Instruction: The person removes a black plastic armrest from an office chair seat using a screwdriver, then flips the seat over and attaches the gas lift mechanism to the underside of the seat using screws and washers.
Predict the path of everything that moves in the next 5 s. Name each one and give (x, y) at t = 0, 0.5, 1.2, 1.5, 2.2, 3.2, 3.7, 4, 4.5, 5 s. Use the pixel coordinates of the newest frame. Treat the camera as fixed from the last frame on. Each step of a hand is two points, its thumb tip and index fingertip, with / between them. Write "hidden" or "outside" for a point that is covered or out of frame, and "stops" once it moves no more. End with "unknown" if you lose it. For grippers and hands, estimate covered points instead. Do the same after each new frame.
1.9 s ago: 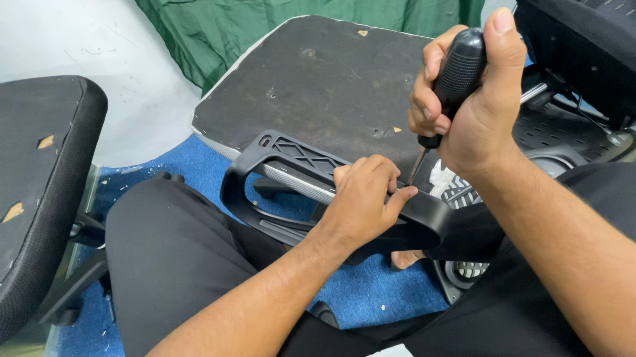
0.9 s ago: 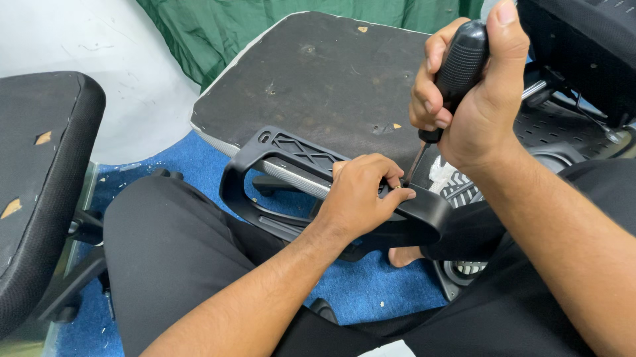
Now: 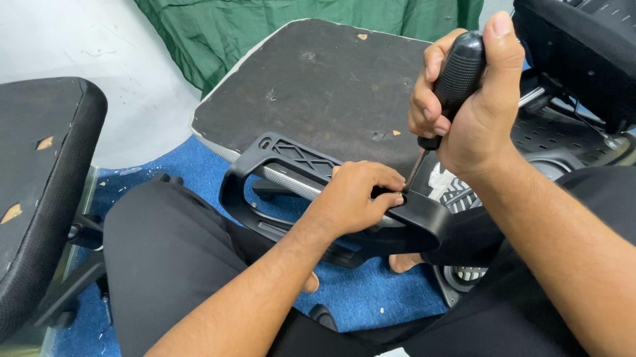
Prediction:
small brass screw: hidden hidden (376, 182) (372, 182) hidden (251, 102) hidden hidden hidden hidden
left hand: (405, 199)/(407, 186) (403, 198)/(400, 189) (398, 176)/(375, 182) (398, 183)/(382, 177) (380, 186)/(383, 180) (251, 110)/(247, 102) unknown
right hand: (512, 22)/(440, 88) (515, 22)/(443, 90) (514, 27)/(442, 86) (512, 30)/(441, 88) (516, 23)/(443, 88) (517, 18)/(442, 80) (518, 15)/(447, 74) (512, 8)/(444, 73) (506, 19)/(436, 72) (503, 21)/(435, 75)

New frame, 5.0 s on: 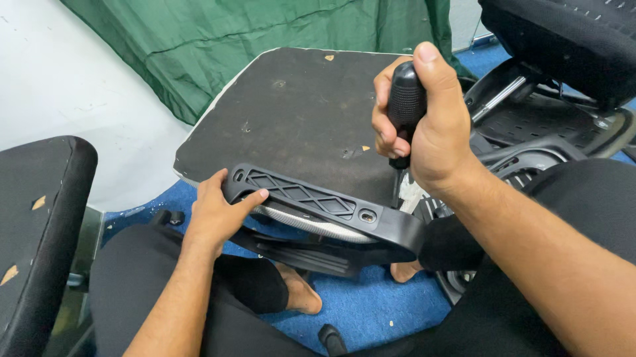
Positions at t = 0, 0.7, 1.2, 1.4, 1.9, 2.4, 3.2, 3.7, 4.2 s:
black-handled screwdriver: (404, 127) (396, 143) (392, 147) (391, 147) (373, 147) (363, 149) (340, 149) (344, 162) (349, 169)
black plastic armrest: (314, 220) (337, 263) (378, 316) stops
white-edged chair seat: (310, 127) (310, 127) (309, 135) (309, 136) (312, 134) (327, 138) (352, 131) (332, 148) (327, 153)
left hand: (264, 195)/(222, 171) (284, 221)/(264, 210) (276, 193)/(267, 183) (279, 193)/(271, 185) (298, 203)/(290, 187) (290, 205)/(280, 184) (296, 202)/(290, 177) (251, 171)/(197, 164) (212, 195)/(254, 178)
right hand: (432, 48)/(387, 101) (414, 53)/(383, 107) (408, 59)/(379, 108) (406, 58)/(377, 108) (381, 59)/(353, 112) (363, 62)/(338, 114) (345, 122)/(341, 103) (331, 118)/(327, 116) (329, 125)/(324, 126)

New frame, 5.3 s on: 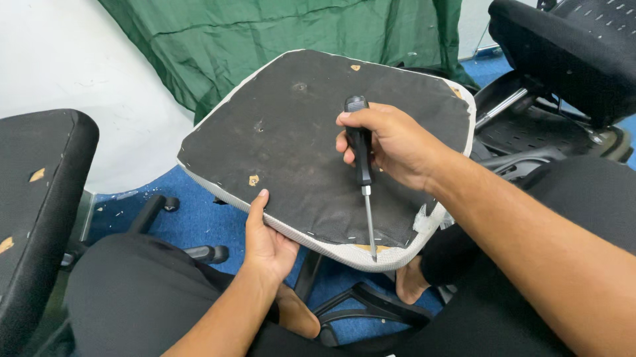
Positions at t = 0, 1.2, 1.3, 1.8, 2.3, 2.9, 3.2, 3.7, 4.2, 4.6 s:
black-handled screwdriver: (363, 169) (353, 180) (352, 180) (350, 177) (337, 165) (342, 156) (339, 163) (340, 152) (358, 124) (367, 123)
left hand: (263, 191)/(287, 190) (295, 191)/(305, 199) (294, 190)/(308, 197) (284, 182)/(296, 195) (216, 173)/(228, 180) (347, 168)/(331, 135) (348, 185)/(338, 140) (364, 195)/(338, 139) (407, 165)/(403, 133) (419, 161)/(409, 129)
right hand: (346, 117)/(346, 124) (332, 166)/(342, 131) (332, 166)/(341, 131) (326, 166)/(332, 128) (321, 166)/(329, 109) (341, 154)/(337, 136) (330, 154)/(331, 133) (355, 153)/(350, 119) (513, 142)/(521, 123) (520, 183)/(526, 174)

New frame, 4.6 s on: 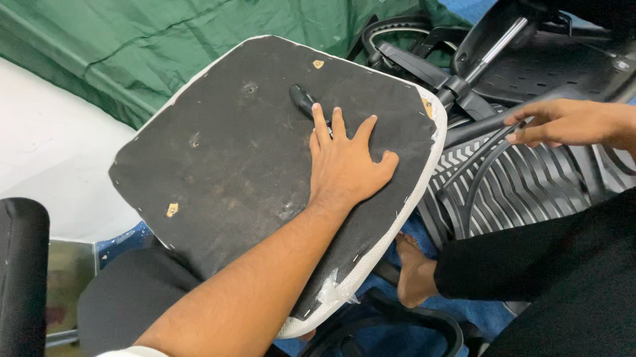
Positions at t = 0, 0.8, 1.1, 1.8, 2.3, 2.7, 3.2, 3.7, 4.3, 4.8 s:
black-handled screwdriver: (320, 121) (285, 149) (233, 204) (146, 235) (137, 228) (130, 228) (128, 229) (105, 256) (73, 248) (11, 191)
white-edged chair seat: (278, 169) (265, 171) (280, 166) (299, 155) (295, 161) (289, 164) (293, 163) (287, 185) (290, 192) (290, 195)
left hand: (390, 155)/(371, 116) (300, 180)/(307, 150) (227, 219)/(238, 186) (179, 197)/(157, 209) (183, 207)/(206, 196) (181, 215)/(203, 201) (180, 214)/(203, 201) (166, 248)/(193, 230) (164, 231)/(100, 230) (98, 175)/(76, 163)
right hand: (513, 139)/(518, 124) (460, 118)/(452, 125) (414, 105)/(422, 125) (402, 79)/(448, 81) (388, 90)/(433, 91) (389, 77)/(410, 98) (392, 74)/(430, 95) (406, 91)/(443, 110) (408, 113)/(445, 93) (308, 165)/(303, 131)

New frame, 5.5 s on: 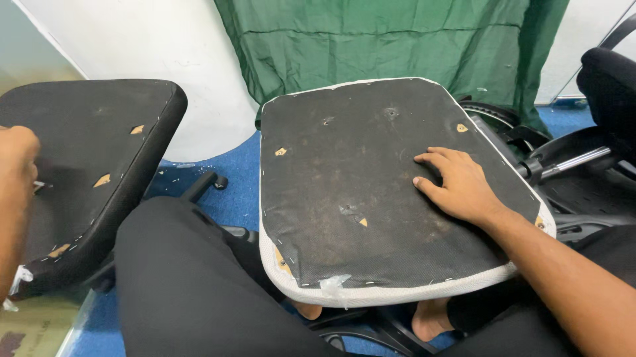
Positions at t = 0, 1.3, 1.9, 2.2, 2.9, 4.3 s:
white-edged chair seat: (388, 186) (389, 152) (406, 311) (407, 293) (459, 339) (419, 265)
gas lift with mounting plate and wheeled base: hidden (354, 228) (354, 228) hidden hidden (379, 65)
left hand: (47, 152)/(14, 136) (283, 174)/(281, 182) (186, 328)/(204, 303) (140, 304)/(165, 298) (377, 116)/(367, 78) (382, 121)/(348, 110)
right hand: (418, 183)/(419, 160) (488, 154)/(483, 161) outside outside outside (404, 65)/(415, 68)

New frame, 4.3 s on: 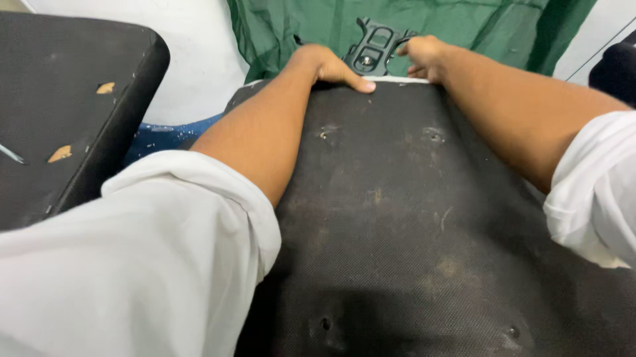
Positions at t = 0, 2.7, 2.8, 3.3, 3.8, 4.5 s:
white-edged chair seat: (397, 228) (377, 196) (377, 196) (377, 196) (377, 196) (379, 184)
gas lift with mounting plate and wheeled base: (374, 52) (375, 57) (377, 49) outside outside (392, 40)
left hand: (372, 98)/(341, 89) (324, 32)/(319, 41) (332, 38)/(328, 45) (363, 79)/(343, 63) (337, 108)/(306, 90) (334, 94)/(318, 79)
right hand: (398, 52)/(408, 57) (398, 72)/(409, 68) (395, 59)/(406, 54) outside outside outside

